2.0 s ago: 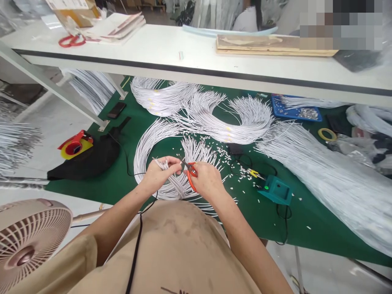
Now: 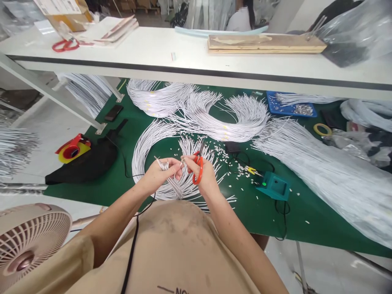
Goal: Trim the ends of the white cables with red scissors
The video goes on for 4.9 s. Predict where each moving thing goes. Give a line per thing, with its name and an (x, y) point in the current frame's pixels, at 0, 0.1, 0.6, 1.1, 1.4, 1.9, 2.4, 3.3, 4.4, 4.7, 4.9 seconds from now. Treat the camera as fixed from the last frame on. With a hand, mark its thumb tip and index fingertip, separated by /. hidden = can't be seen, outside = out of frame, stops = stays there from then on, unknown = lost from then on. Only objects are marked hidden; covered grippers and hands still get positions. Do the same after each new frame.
red-handled scissors: (198, 164) (201, 163) (201, 165) (177, 167) (190, 165) (196, 164) (196, 163) (188, 168) (197, 162) (207, 162) (186, 170)
left hand: (182, 165)/(182, 169) (183, 166)/(182, 164) (182, 165)/(181, 160) (183, 173)/(183, 153) (180, 167)/(183, 157) (178, 160)/(178, 154) (181, 161)/(181, 154) (179, 161)/(178, 160) (182, 163)/(183, 162) (181, 166)/(181, 156) (178, 162)/(178, 152)
right hand: (186, 157)/(183, 159) (191, 154)/(185, 157) (194, 157)/(191, 158) (173, 164)/(169, 164) (183, 159)/(181, 160) (187, 158)/(185, 159) (184, 156)/(180, 157) (189, 166)/(191, 169) (185, 156)/(183, 156) (201, 150)/(199, 148) (182, 162)/(179, 165)

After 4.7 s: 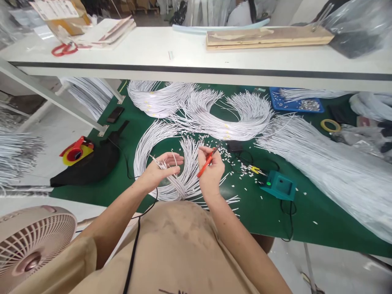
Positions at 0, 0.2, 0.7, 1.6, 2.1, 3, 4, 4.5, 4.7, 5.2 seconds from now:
red-handled scissors: (207, 163) (185, 171) (202, 172) (197, 161) (189, 171) (189, 172) (199, 167) (198, 168) (197, 168) (193, 169)
left hand: (180, 168)/(180, 157) (177, 163)/(177, 153) (171, 159)/(167, 151) (184, 165)/(179, 159) (181, 165)/(181, 164) (183, 165)/(182, 168) (184, 168)/(182, 165) (183, 167)/(183, 160) (182, 168)/(185, 155) (183, 173)/(183, 156)
right hand: (200, 151)/(198, 149) (182, 163)/(179, 166) (194, 165)/(193, 167) (184, 158)/(182, 161) (184, 170)/(189, 176) (189, 171)/(191, 173) (185, 163)/(183, 161) (185, 163)/(182, 162) (183, 164)/(180, 165) (187, 160)/(182, 160)

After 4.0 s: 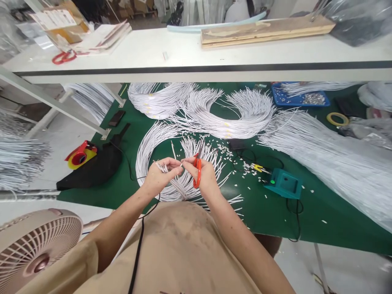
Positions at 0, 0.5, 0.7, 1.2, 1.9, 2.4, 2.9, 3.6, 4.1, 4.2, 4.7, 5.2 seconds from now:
red-handled scissors: (198, 167) (197, 168) (196, 168) (191, 169) (194, 167) (198, 167) (190, 170) (198, 165) (195, 165) (199, 163) (174, 166) (206, 176)
handful of white cables: (170, 176) (169, 176) (168, 176) (170, 176) (167, 173) (167, 174) (167, 175) (168, 175) (169, 175) (169, 175) (167, 171) (163, 170)
left hand: (183, 168)/(182, 166) (182, 167)/(182, 160) (180, 169)/(183, 156) (181, 174)/(182, 156) (179, 164)/(178, 159) (181, 166)/(180, 161) (180, 166)/(180, 163) (181, 167)/(181, 165) (181, 169)/(184, 156) (181, 171)/(183, 155) (181, 173)/(182, 154) (175, 168)/(177, 157)
right hand: (184, 163)/(182, 162) (184, 163)/(181, 163) (182, 164)/(178, 166) (185, 160)/(181, 160) (181, 162)/(181, 162) (185, 163)/(183, 166) (188, 170)/(192, 173) (183, 161)/(183, 160) (183, 161)/(181, 161) (190, 156)/(189, 158) (178, 168)/(176, 165) (209, 180)/(209, 178)

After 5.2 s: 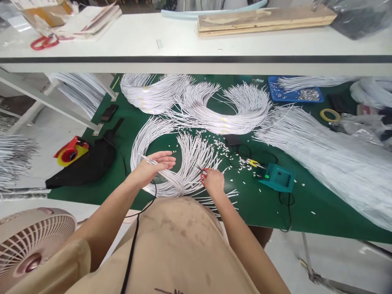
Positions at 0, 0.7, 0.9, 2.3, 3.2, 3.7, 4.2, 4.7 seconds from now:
red-handled scissors: (203, 172) (186, 175) (187, 177) (190, 164) (187, 172) (185, 175) (191, 167) (189, 169)
handful of white cables: (158, 167) (167, 170) (170, 169) (163, 172) (159, 174) stops
left hand: (171, 165)/(172, 153) (173, 168)/(174, 161) (174, 166)/(175, 162) (177, 166)/(176, 162) (174, 167)/(177, 165) (173, 167)/(175, 167) (177, 170)/(176, 167) (174, 167)/(173, 161)
right hand: (205, 176)/(206, 174) (180, 175)/(178, 174) (181, 173)/(180, 173) (177, 160)/(176, 162) (185, 171)/(190, 174) (182, 173)/(187, 174) (177, 164)/(177, 164) (176, 165)/(176, 170)

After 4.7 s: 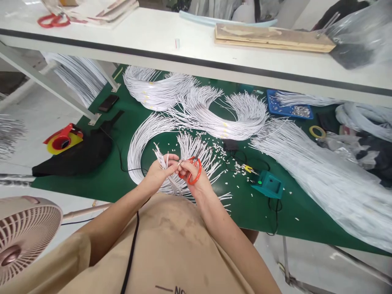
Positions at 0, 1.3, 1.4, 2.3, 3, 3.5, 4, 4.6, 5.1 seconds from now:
red-handled scissors: (194, 168) (184, 171) (184, 171) (193, 165) (191, 167) (193, 172) (186, 171) (192, 169) (186, 169)

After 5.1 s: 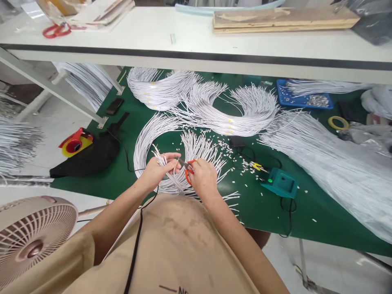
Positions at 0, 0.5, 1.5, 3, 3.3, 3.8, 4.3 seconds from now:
red-handled scissors: (189, 168) (190, 168) (185, 161) (189, 166) (197, 167) stops
right hand: (190, 166)/(191, 169) (191, 166)/(193, 167) (183, 153)/(183, 155) (190, 166)/(192, 167) (189, 162)/(188, 164) (185, 158)/(184, 158) (184, 159)/(183, 160)

